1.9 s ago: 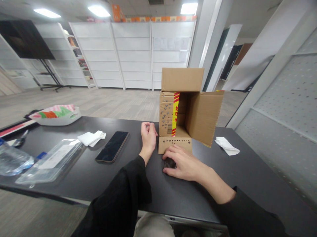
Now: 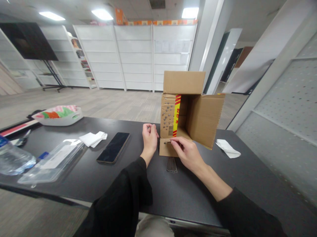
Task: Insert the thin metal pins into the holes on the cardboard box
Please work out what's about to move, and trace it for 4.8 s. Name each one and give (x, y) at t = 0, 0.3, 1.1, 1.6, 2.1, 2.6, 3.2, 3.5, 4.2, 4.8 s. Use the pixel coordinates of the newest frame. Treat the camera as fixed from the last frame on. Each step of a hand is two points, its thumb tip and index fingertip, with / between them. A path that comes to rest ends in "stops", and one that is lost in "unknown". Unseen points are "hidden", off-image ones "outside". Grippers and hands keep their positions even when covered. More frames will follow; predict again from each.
thin metal pin: (167, 165) (167, 165) (167, 165) (167, 165) (167, 165) (167, 165) (164, 165) (162, 166) stops
right hand: (172, 143)/(169, 143) (171, 143)/(168, 143) (168, 143)/(167, 144) (168, 144)/(167, 145) (170, 153)/(168, 154) (170, 162)/(169, 164) (169, 165)/(166, 164) (164, 170)/(163, 163) (161, 173)/(163, 164) (161, 171)/(163, 166)

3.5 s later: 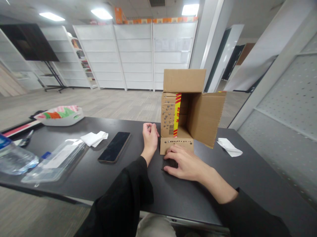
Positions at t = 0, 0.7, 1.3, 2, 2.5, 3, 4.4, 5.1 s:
thin metal pin: (163, 165) (163, 164) (162, 164) (169, 146) (174, 139) (170, 141) stops
right hand: (165, 169)/(164, 162) (162, 172)/(164, 163) (162, 170)/(164, 165) (170, 147)/(167, 151) (177, 137)/(172, 139) (172, 142)/(169, 143) (169, 159)/(170, 150) (163, 168)/(166, 161)

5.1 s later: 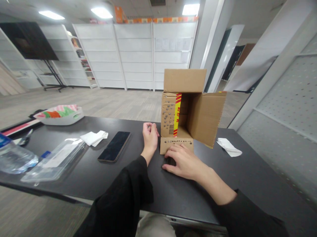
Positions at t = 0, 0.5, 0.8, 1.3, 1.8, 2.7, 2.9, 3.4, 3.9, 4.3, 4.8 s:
thin metal pin: (165, 163) (165, 165) (166, 165) (165, 157) (172, 141) stops
right hand: (163, 167)/(166, 161) (162, 177)/(165, 163) (165, 171)/(165, 162) (165, 157)/(166, 162) (174, 140)/(171, 146) (175, 139)/(172, 141) (173, 140)/(171, 143) (172, 141)/(172, 144) (174, 143)/(173, 144) (176, 142)/(174, 143) (173, 163)/(172, 160)

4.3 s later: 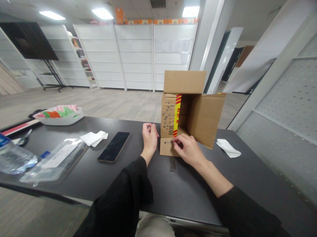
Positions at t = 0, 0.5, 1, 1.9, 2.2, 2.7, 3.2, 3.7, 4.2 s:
thin metal pin: (170, 165) (170, 165) (169, 164) (166, 164) (165, 165) (165, 158) (175, 140) stops
right hand: (175, 143)/(174, 144) (172, 164)/(171, 161) (171, 167)/(169, 163) (167, 171)/(166, 161) (166, 172)/(165, 163) (166, 162)/(165, 162) (177, 139)/(175, 142) (177, 139)/(174, 140) (174, 143)/(172, 145)

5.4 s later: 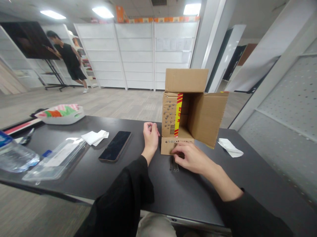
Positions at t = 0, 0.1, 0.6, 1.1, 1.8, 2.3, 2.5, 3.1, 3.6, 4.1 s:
thin metal pin: (170, 164) (170, 164) (168, 164) (165, 163) (163, 165) (162, 165) (165, 166) (165, 166) (164, 162) (174, 143)
right hand: (176, 155)/(172, 157) (176, 157)/(171, 159) (175, 161)/(170, 162) (170, 165)/(167, 162) (165, 172)/(166, 163) (165, 171)/(165, 166) (165, 171)/(165, 167) (165, 171)/(164, 167) (165, 163)/(164, 164) (175, 144)/(173, 148)

